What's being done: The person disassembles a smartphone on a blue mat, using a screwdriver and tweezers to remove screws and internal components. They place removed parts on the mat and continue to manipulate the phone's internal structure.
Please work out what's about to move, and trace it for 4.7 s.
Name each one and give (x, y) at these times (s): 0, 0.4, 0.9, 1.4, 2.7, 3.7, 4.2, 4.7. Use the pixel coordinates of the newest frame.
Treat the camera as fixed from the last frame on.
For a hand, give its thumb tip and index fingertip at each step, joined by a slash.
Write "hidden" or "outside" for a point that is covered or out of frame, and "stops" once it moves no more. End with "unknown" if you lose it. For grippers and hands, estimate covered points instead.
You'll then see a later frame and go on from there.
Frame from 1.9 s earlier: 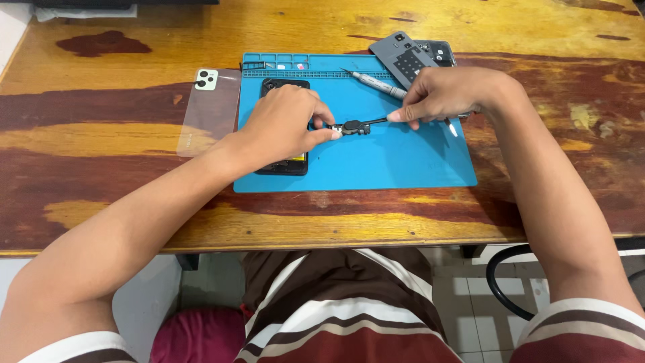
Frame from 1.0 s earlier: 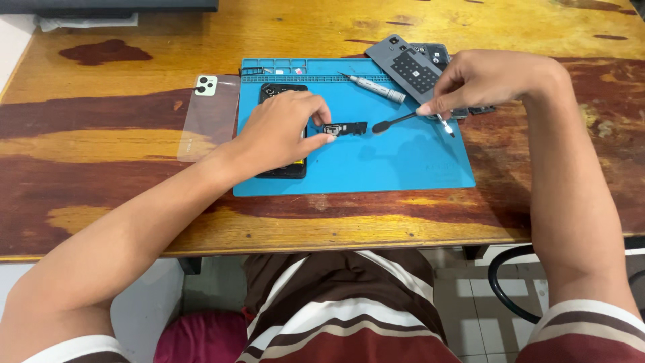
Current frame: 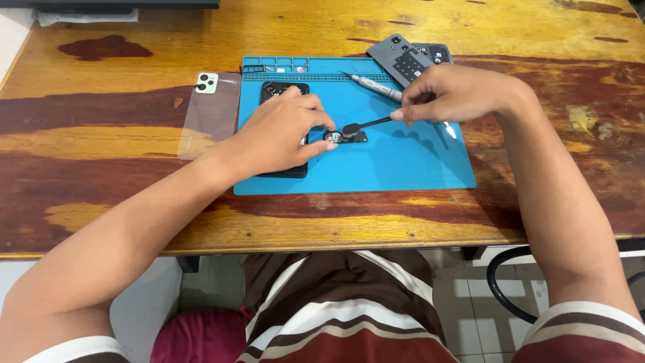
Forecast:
black cleaning brush: (393, 118) (401, 127) (393, 128) (400, 125) (401, 99) (370, 121) (342, 154) (337, 154)
opened black smartphone with white battery: (285, 166) (285, 166) (285, 166) (285, 166) (286, 132) (283, 132) stops
left hand: (330, 150)/(331, 131) (328, 147)/(326, 135) (329, 146)/(328, 134) (329, 148)/(329, 134) (283, 103)/(275, 81) (273, 158)/(292, 89) (265, 162)/(287, 92) (253, 165)/(288, 93)
right hand: (399, 122)/(411, 126) (405, 131)/(428, 136) (396, 132)/(417, 136) (403, 130)/(426, 132) (403, 104)/(416, 100) (377, 128)/(380, 130) (350, 161)/(340, 157) (346, 159)/(340, 155)

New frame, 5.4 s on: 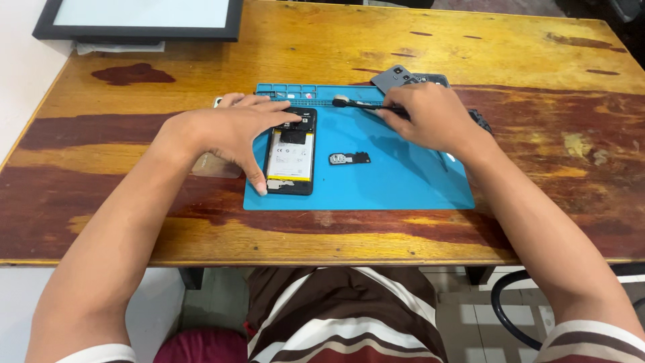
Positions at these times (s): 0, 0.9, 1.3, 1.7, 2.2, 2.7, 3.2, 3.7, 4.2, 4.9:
black cleaning brush: (383, 108) (333, 127) stops
small black speaker module: (350, 158) (343, 161) (340, 162) (329, 172) (339, 159) (341, 148) stops
opened black smartphone with white battery: (291, 151) (296, 182) (291, 185) (287, 189) (302, 186) (315, 169) (311, 173) stops
silver precision screwdriver: (375, 113) (375, 113) (375, 113) (375, 113) (375, 113) (371, 113) (374, 108) (356, 135) stops
left hand: (256, 198)/(301, 116) (263, 203)/(302, 151) (257, 207)/(293, 153) (251, 207)/(298, 163) (280, 212)/(305, 156) (320, 198)/(305, 146) (311, 204)/(304, 146) (326, 206)/(332, 156) stops
right hand: (380, 114)/(387, 107) (334, 183)/(326, 165) (349, 173)/(342, 159) (333, 181)/(330, 173) (348, 161)/(339, 153) (375, 121)/(385, 114) (370, 106)/(373, 104) (354, 134)/(354, 134) (353, 144)/(354, 142) (352, 144)/(356, 140)

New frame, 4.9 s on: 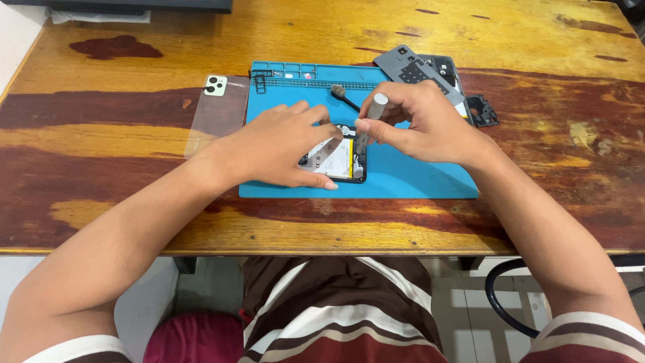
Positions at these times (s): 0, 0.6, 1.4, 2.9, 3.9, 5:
silver precision screwdriver: (370, 122) (377, 131) (377, 124) (366, 158) (359, 158) (364, 155)
right hand: (362, 127)/(365, 123) (366, 133)/(366, 118) (355, 136)/(365, 110) (364, 170)/(362, 165) (362, 167)/(365, 156) (363, 167)/(352, 159)

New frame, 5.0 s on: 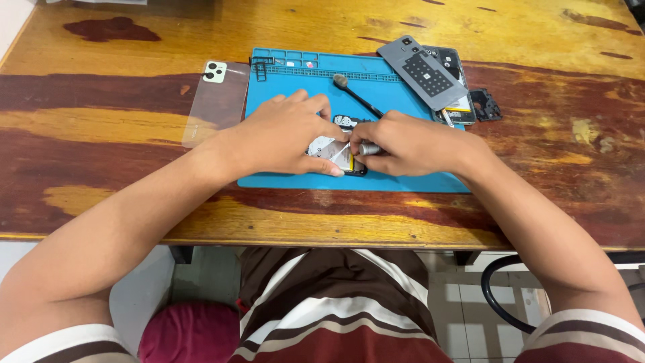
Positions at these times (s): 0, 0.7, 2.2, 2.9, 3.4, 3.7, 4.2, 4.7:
silver precision screwdriver: (369, 149) (360, 151) (380, 98) (375, 128) (374, 127) (381, 131) (382, 129) (383, 122)
left hand: (335, 178)/(344, 144) (335, 178)/(346, 146) (329, 183)/(338, 141) (329, 182)/(331, 141) stops
right hand: (367, 161)/(356, 153) (361, 157)/(349, 140) (368, 109)/(362, 101) (366, 119)/(371, 121) (363, 123)/(368, 121) (376, 147)/(370, 125) (359, 153)/(364, 121) (363, 141)/(354, 127)

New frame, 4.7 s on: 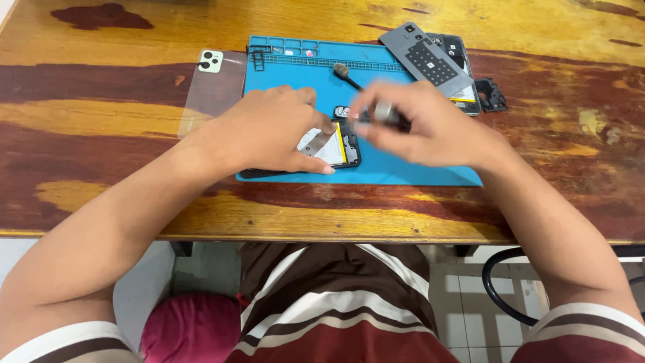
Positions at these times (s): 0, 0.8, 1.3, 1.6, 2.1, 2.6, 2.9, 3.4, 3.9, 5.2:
silver precision screwdriver: (383, 114) (364, 156) (365, 148) (372, 144) (361, 163) (367, 148) (363, 106) (367, 110) (362, 159) (366, 126)
right hand: (362, 134)/(353, 119) (367, 167)/(359, 162) (358, 166)/(358, 160) (371, 159)/(360, 155) (374, 166)/(370, 160) (367, 163)/(365, 155) (358, 116)/(357, 103) (359, 121)/(353, 112) (364, 170)/(359, 168) (367, 138)/(356, 125)

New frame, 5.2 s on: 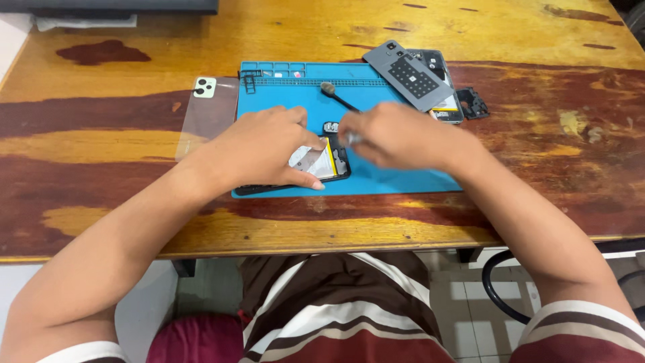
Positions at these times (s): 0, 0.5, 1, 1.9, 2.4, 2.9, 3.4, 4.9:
opened black smartphone with white battery: (297, 162) (297, 163) (294, 167) (342, 171) (342, 173) stops
silver precision screwdriver: (354, 138) (351, 122) (363, 102) (344, 121) (346, 121) (332, 154) (329, 159) (333, 127)
left hand: (317, 192)/(319, 151) (316, 192)/(318, 153) (305, 196)/(320, 138) (307, 203)/(306, 145) (304, 208)/(307, 147) (295, 215)/(297, 149) stops
right hand: (356, 149)/(344, 137) (352, 130)/(345, 123) (363, 113)/(350, 95) (341, 124)/(343, 113) (347, 122)/(343, 115) (335, 163)/(320, 155) (333, 165)/(319, 154) (331, 133)/(327, 114)

